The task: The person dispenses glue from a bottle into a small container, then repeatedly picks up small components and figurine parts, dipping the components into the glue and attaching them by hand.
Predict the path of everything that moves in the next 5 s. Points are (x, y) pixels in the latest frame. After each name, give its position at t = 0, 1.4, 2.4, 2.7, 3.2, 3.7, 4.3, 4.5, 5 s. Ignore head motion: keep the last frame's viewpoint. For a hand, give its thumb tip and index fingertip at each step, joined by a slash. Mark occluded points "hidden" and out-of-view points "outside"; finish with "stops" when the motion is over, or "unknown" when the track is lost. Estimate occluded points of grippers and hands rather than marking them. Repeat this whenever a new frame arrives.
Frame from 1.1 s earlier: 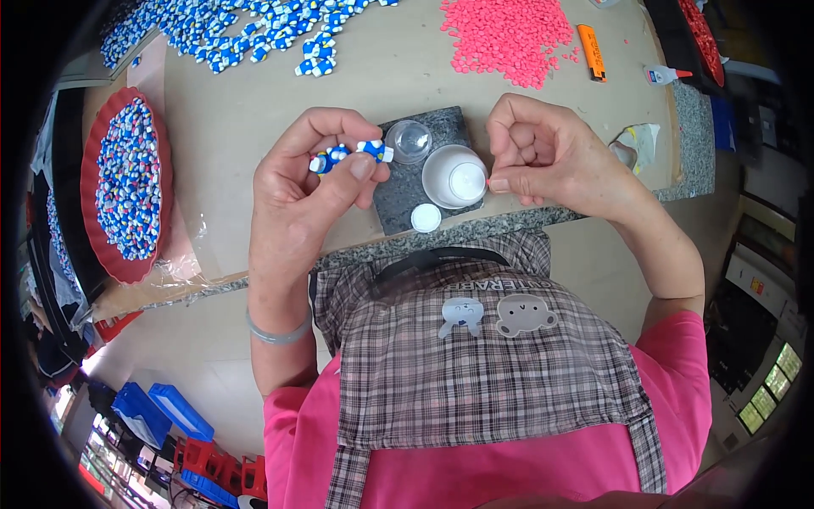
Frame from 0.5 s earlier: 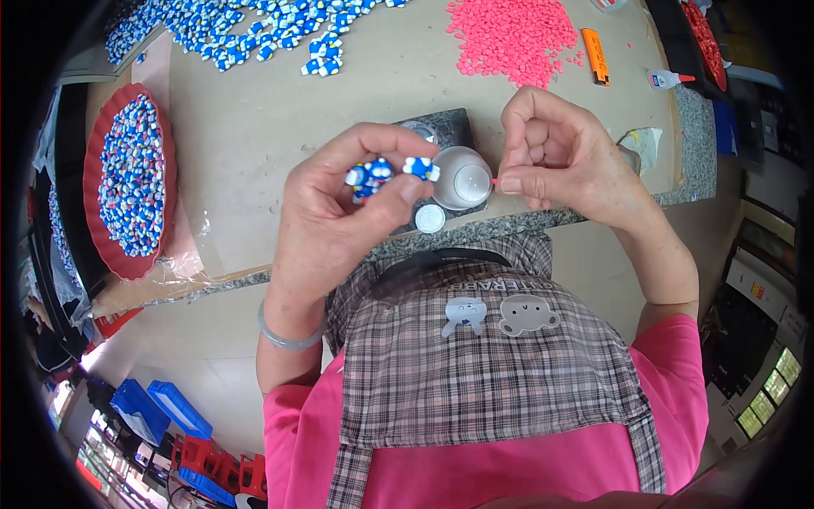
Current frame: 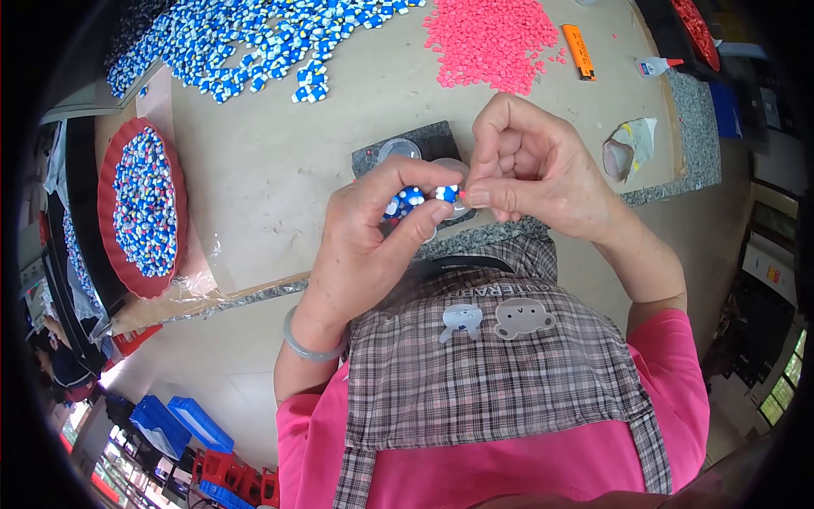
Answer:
handful of blue and white figurines: (403, 201) (272, 170) (268, 110) (282, 110) (283, 146) (288, 164) (295, 171) (294, 179) (312, 196)
blue and white figurine: hidden (304, 92) (304, 92) (305, 92) (292, 109) (297, 135) (301, 141) (300, 148) (329, 153)
tiny pink component: hidden hidden hidden (513, 119) (514, 124) (491, 130) (492, 140) (493, 147) (491, 154)
left hand: (445, 207)/(445, 184) (254, 164)/(255, 150) (297, 104)/(291, 87) (301, 100)/(296, 82) (284, 112)/(297, 100) (279, 139)/(294, 120) (282, 146)/(302, 127) (280, 150)/(302, 131) (305, 160)/(327, 139)
right hand: (470, 195)/(485, 160) (529, 92)/(543, 93) (525, 122)/(521, 111) (528, 125)/(524, 115) (528, 126)/(529, 119) (496, 128)/(500, 124) (495, 139)/(490, 138) (499, 142)/(494, 141) (498, 150)/(497, 132)

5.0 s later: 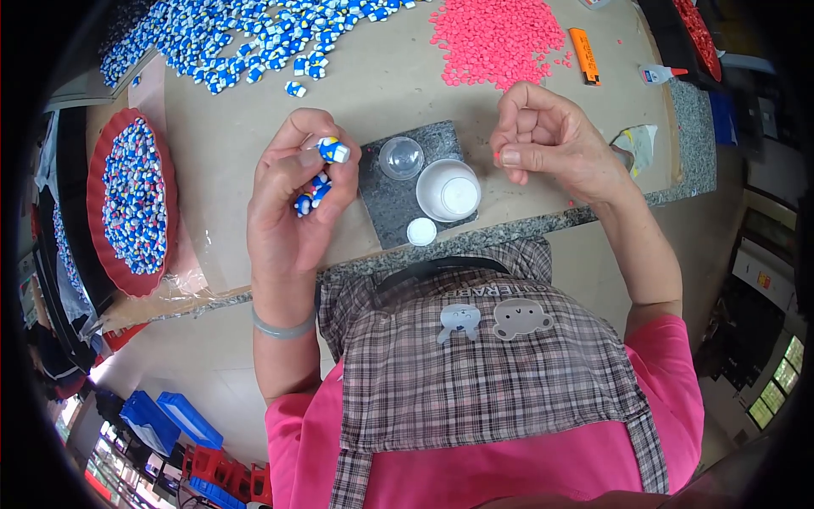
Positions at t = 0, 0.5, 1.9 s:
handful of blue and white figurines: (312, 195) (325, 200) (399, 195)
blue and white figurine: (333, 150) (358, 160) (450, 182)
tiny pink component: (496, 157) (481, 193) (461, 185)
left hand: (305, 156)/(329, 135) (335, 165)/(352, 141) (439, 195)/(439, 175)
right hand: (504, 153)/(503, 134) (487, 193)/(503, 167) (469, 183)/(493, 153)

